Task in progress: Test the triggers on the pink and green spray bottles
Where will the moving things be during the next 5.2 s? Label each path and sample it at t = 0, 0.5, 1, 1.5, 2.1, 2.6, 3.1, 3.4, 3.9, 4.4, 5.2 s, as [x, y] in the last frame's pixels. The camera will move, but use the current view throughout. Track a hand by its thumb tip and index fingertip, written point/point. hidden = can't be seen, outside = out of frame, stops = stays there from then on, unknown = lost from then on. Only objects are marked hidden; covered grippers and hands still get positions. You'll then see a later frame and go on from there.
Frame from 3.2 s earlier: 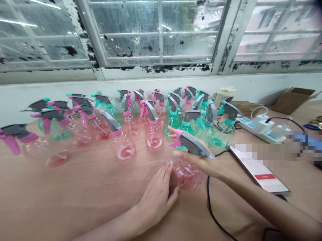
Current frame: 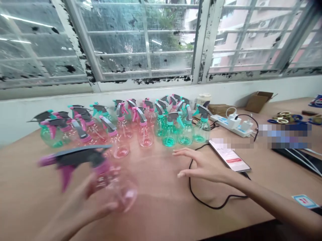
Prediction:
pink spray bottle: [117, 170] [184, 172] [185, 159] [177, 148] [170, 145] [171, 143] [170, 144] [171, 144] [171, 145] stops
right hand: [180, 175]/[174, 156] [189, 152]/[174, 137] [177, 138]/[172, 131] [172, 133]/[169, 130] [162, 135]/[159, 128] [162, 136]/[159, 127] [162, 134]/[160, 127] [163, 132]/[165, 133] [162, 134]/[161, 127] [162, 136]/[161, 130] [164, 137]/[163, 133]

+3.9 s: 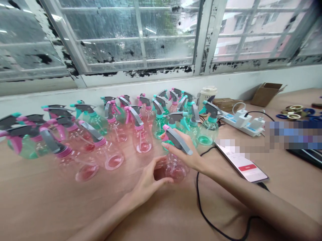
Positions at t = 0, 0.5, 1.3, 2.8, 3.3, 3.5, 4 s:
right hand: [164, 144]/[161, 133] [163, 146]/[161, 138] [165, 148]/[164, 142] [166, 147]/[167, 145] [167, 146]/[169, 147] [165, 147]/[165, 143] [166, 145]/[170, 147]

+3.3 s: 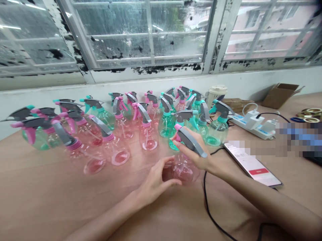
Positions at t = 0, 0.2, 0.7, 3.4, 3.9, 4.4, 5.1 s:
pink spray bottle: [187, 163] [187, 163] [188, 164] hidden [55, 169] stops
pink spray bottle: hidden hidden hidden [143, 114] [148, 103] [183, 95] [194, 167]
right hand: [176, 144]/[178, 145] [174, 144]/[174, 140] [175, 142]/[180, 145] [146, 111]/[140, 108] [145, 94]/[151, 95] [204, 51]/[205, 68] [193, 141]/[212, 151]

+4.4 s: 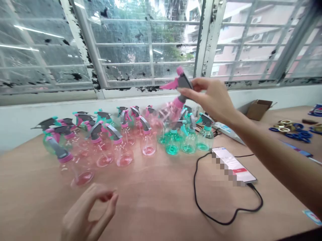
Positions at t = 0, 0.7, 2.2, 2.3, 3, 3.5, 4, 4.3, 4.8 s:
pink spray bottle: [172, 110] [183, 162] [185, 159] [186, 161] [186, 167] [175, 160] stops
left hand: [113, 197]/[112, 197] [188, 167]/[172, 138] [161, 173]/[161, 163] [159, 172]/[161, 164] [161, 172]/[163, 168] [161, 174]/[164, 169] stops
right hand: [179, 90]/[184, 96] [180, 141]/[194, 149] [176, 144]/[173, 138] [180, 141]/[175, 140] [178, 143]/[177, 151] [164, 143]/[160, 141] [165, 143]/[163, 138] [164, 146]/[170, 148] [165, 147]/[162, 141]

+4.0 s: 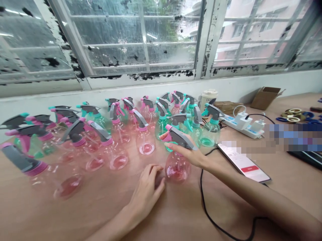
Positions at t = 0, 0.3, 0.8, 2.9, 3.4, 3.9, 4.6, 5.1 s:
pink spray bottle: [178, 161] [179, 162] [178, 164] [180, 173] [182, 170] [181, 166] [180, 169] [167, 161]
right hand: [166, 145]/[163, 138] [165, 148]/[173, 150] [166, 149]/[162, 141] [166, 160]/[168, 162] [168, 161]/[164, 151] [168, 156]/[164, 146] [168, 153]/[164, 146] unknown

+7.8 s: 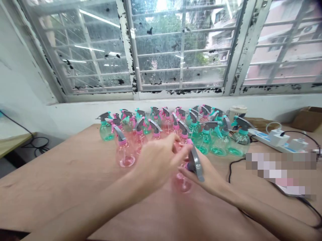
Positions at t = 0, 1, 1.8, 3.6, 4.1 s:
pink spray bottle: [185, 174] [194, 182] [221, 173] [218, 166] [218, 166]
pink spray bottle: hidden [128, 114] [154, 150] hidden [153, 159]
left hand: [191, 150]/[183, 149] [127, 91]/[122, 92] [143, 132]/[138, 126] unknown
right hand: [179, 167]/[180, 153] [190, 165]/[185, 150] [222, 155]/[213, 139] [211, 141]/[206, 138] [210, 142]/[205, 137]

